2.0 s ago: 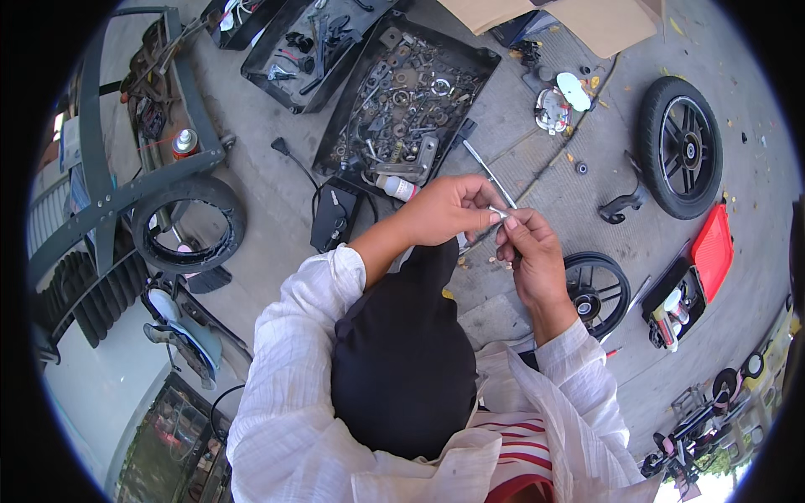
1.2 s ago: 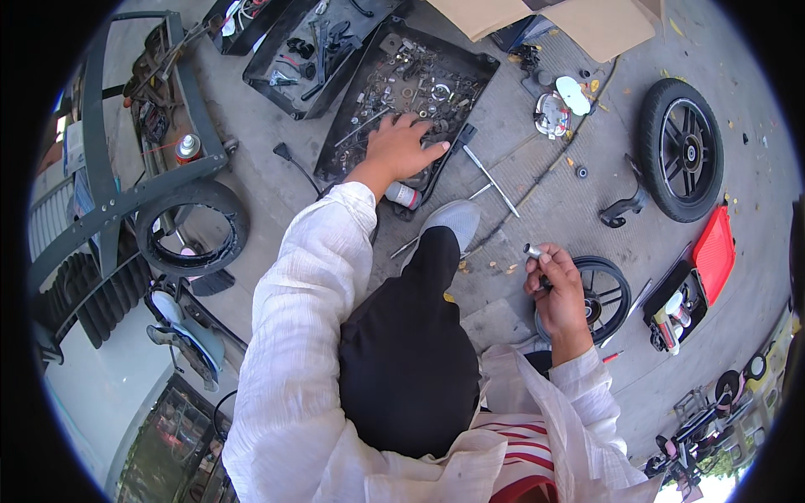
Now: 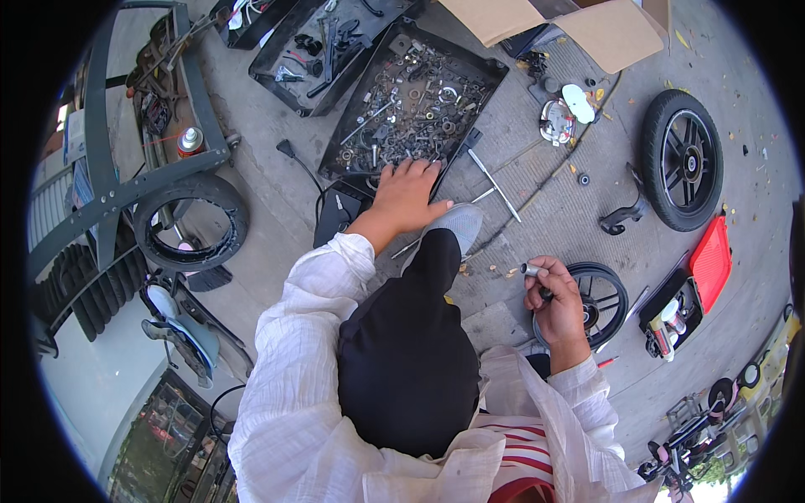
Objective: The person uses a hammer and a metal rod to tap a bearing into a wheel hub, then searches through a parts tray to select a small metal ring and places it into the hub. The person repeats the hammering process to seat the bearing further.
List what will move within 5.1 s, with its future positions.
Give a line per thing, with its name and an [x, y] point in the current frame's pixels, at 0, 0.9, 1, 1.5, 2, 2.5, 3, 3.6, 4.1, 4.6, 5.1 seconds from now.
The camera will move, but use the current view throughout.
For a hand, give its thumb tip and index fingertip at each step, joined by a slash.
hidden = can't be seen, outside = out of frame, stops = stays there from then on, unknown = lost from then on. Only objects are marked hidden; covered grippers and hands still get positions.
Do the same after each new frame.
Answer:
silver rectangular metal plate: [432, 160] [432, 160] [432, 160] [432, 160] [432, 160] [432, 160] hidden hidden [390, 116] [394, 115] [406, 82]
left hand: [446, 203]/[434, 161] [443, 182]/[429, 169] [442, 165]/[430, 157] [426, 104]/[423, 79] [438, 155]/[441, 131] [419, 127]/[424, 108] [434, 149]/[441, 135] [432, 113]/[434, 87] [403, 159]/[385, 133] [412, 164]/[390, 125] [432, 111]/[407, 80]

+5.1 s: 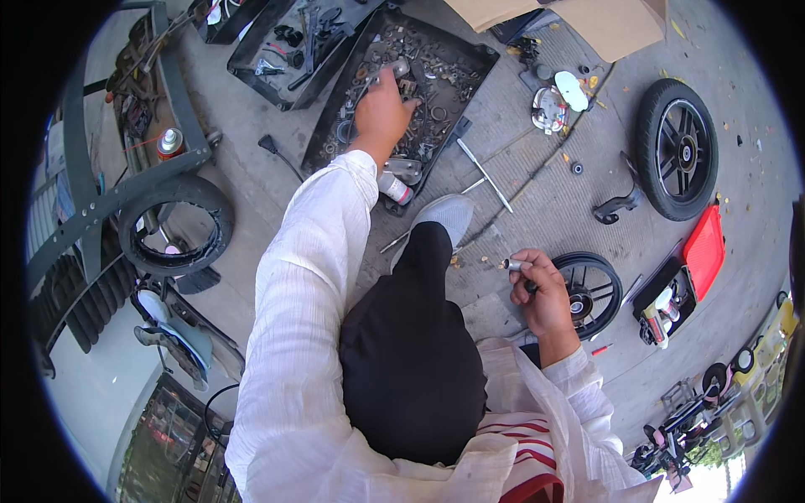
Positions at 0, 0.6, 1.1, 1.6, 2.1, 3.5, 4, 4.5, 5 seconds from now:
silver rectangular metal plate: [389, 72] [378, 53] [374, 60] stops
left hand: [416, 101]/[390, 69] [387, 83]/[389, 69] [425, 148]/[432, 123] [417, 158]/[429, 141] [376, 118]/[360, 92] [373, 136]/[363, 128] [352, 126]/[345, 121] [408, 169]/[414, 137] [371, 111]/[373, 93]

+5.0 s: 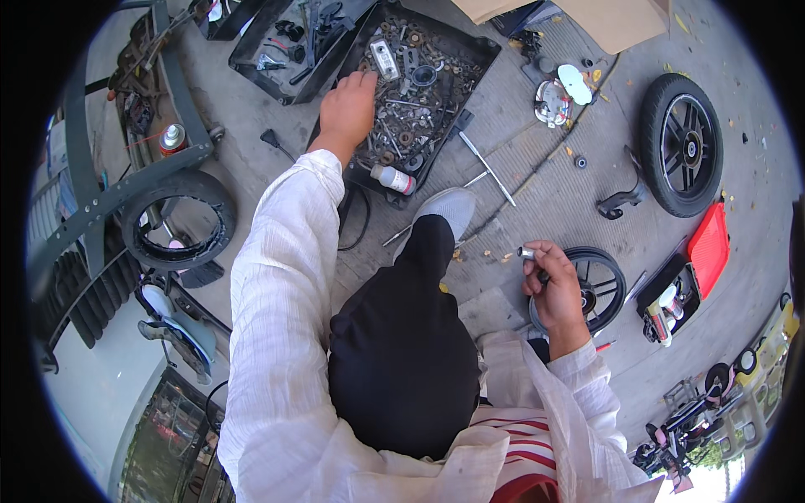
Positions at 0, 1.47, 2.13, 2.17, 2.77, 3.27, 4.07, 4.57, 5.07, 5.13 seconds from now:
stepped silver metal bushing: [526, 253] [533, 255] [528, 249] [527, 249] [522, 254] [523, 248] [508, 212] [522, 204] [518, 211] [518, 211]
small white bottle with red label: [394, 179] [394, 179] [400, 174] [400, 174] [418, 87] [427, 55] stops
left hand: [375, 104]/[377, 86] [391, 111]/[400, 96] [405, 186]/[382, 139] [405, 187]/[383, 139] [403, 97]/[404, 74] [370, 164]/[349, 138] [496, 181]/[510, 182] [504, 208]/[519, 183] [498, 228]/[516, 193] [498, 230]/[518, 192]
right hand: [540, 253]/[528, 245] [544, 252]/[533, 246] [541, 249]/[530, 243] [541, 249]/[530, 243] [536, 255]/[524, 247] [537, 249]/[525, 242] [529, 206]/[506, 189] [527, 212]/[523, 186] [518, 221]/[510, 199] [517, 222]/[507, 203]

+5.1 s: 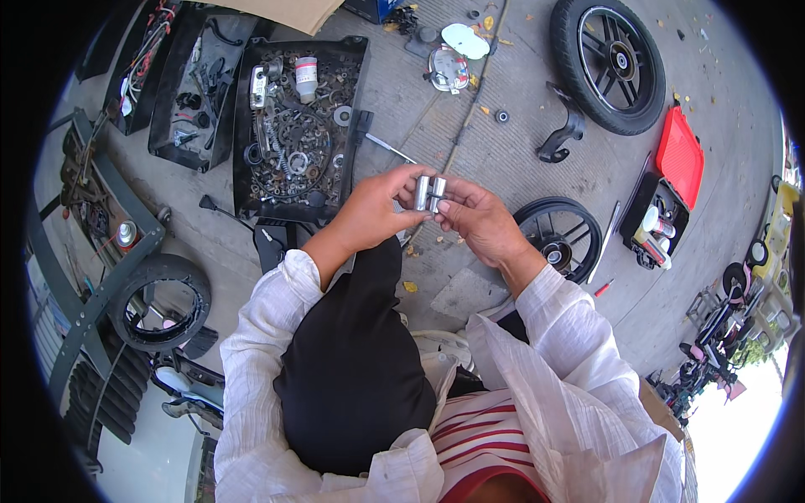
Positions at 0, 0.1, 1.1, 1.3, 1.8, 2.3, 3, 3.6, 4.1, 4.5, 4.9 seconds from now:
stepped silver metal bushing: [438, 192] [438, 193] [442, 193] [441, 192] [391, 153] [237, 144] hidden hidden hidden hidden hidden
straight silver metal spacer: [421, 192] [421, 193] [426, 198] [426, 199] [375, 161] [233, 154] [194, 168] hidden hidden hidden hidden
dark grey oblong part: hidden hidden hidden hidden hidden hidden hidden hidden [279, 119] [299, 76] [296, 77]
left hand: [424, 217]/[431, 175] [424, 218]/[431, 174] [431, 218]/[430, 179] [429, 215]/[431, 179] [391, 182]/[379, 141] [250, 149]/[226, 143] [200, 159]/[187, 159] [276, 174]/[262, 165] [308, 141]/[279, 141] [357, 121]/[328, 89] [336, 164]/[321, 132]
right hand: [440, 203]/[427, 184] [440, 204]/[426, 188] [435, 204]/[423, 204] [432, 204]/[421, 205] [428, 204]/[415, 202] [460, 206]/[443, 208] [459, 210]/[442, 211] [466, 209]/[450, 210] [464, 217]/[449, 218] [498, 239]/[481, 238] [623, 320]/[611, 314]

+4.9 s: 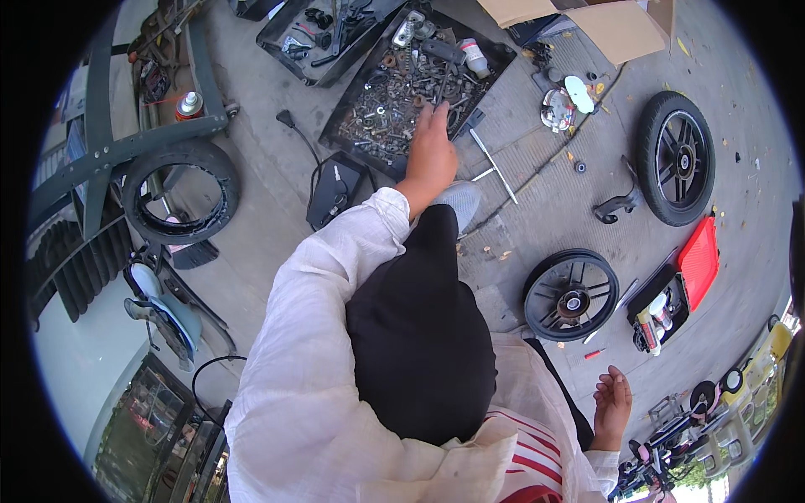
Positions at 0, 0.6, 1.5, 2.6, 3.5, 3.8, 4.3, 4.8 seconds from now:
short black cable: hidden [411, 78] [496, 133] stops
left hand: [440, 139]/[443, 106] [405, 134]/[392, 116] [380, 137]/[396, 125] [414, 166]/[416, 155] [374, 131]/[374, 126] [396, 88]/[413, 66] [369, 134]/[372, 127] [420, 128]/[441, 125]
right hand: [620, 374]/[610, 367] [581, 386]/[575, 378] [589, 370]/[586, 362] [584, 366]/[584, 354] [581, 364]/[582, 353] stops

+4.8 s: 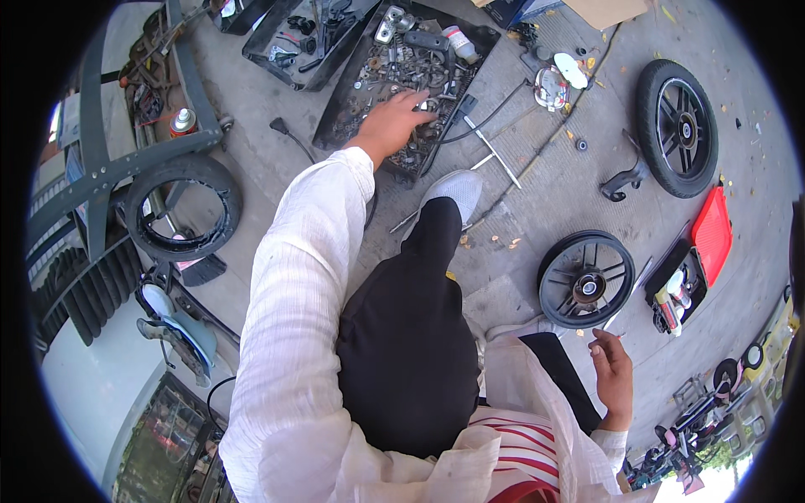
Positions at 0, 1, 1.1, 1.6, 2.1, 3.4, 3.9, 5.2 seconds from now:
dark grey oblong part: [426, 40] [426, 40] [426, 40] [426, 40] [426, 40] [426, 40] [426, 40] [424, 59]
left hand: [411, 122]/[432, 117] [409, 88]/[434, 74] [395, 103]/[421, 89] [358, 143]/[376, 130] [393, 147]/[383, 141] [345, 92]/[348, 95] [371, 83]/[380, 73] [403, 60]/[424, 46]

